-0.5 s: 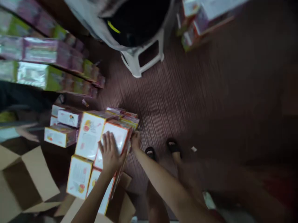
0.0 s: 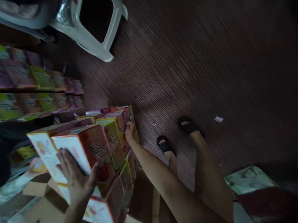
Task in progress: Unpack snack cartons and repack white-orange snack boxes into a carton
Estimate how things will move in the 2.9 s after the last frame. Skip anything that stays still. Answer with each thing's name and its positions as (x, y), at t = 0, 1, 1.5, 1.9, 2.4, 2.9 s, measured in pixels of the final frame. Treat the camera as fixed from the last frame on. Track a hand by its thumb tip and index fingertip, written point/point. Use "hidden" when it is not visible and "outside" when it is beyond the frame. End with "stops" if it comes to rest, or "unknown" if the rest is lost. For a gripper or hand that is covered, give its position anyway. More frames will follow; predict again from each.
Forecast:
small utility knife: (128, 126) (135, 133) (132, 137) (131, 141) (127, 147) (122, 158)
left hand: (100, 161)/(66, 150) (88, 157)/(71, 145) stops
right hand: (128, 124)/(126, 125) (135, 133)/(137, 134) unknown

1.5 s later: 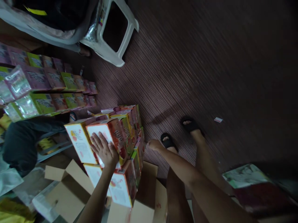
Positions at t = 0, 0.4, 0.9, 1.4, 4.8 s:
small utility knife: (140, 131) (138, 134) (136, 138) (133, 146) (141, 179)

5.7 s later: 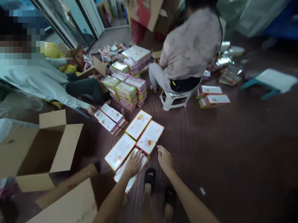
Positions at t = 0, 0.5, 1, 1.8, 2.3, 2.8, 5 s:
small utility knife: (158, 147) (139, 129) (139, 128) (140, 128) (133, 119) (130, 116) hidden
stack of white-orange snack boxes: (145, 131) (144, 130) (142, 127) (138, 126) (129, 115) (126, 109) (145, 99)
stack of white-orange snack boxes: (126, 161) (125, 160) (124, 156) (113, 145) (112, 144) (113, 144) (94, 141)
left hand: (142, 163)/(145, 155) (132, 161)/(121, 153) (129, 157)/(118, 148) (120, 147)/(110, 140) (120, 147)/(110, 140) (120, 147)/(109, 138) unknown
right hand: (160, 150)/(157, 147) (147, 129)/(140, 125) (144, 127)/(140, 123) (144, 128)/(140, 124) (136, 118)/(133, 115) (134, 116)/(130, 112) unknown

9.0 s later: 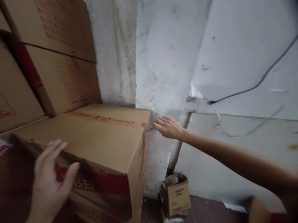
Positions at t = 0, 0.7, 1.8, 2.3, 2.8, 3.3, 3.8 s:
small utility knife: (151, 129) (148, 124) (72, 106) (80, 107) (84, 105) (66, 111) (89, 115)
right hand: (157, 125)/(157, 127) (157, 123)/(154, 123) (72, 106)/(75, 106) (82, 106)/(82, 109) (88, 104)/(89, 105) (67, 114)/(74, 112) (90, 117)/(97, 117)

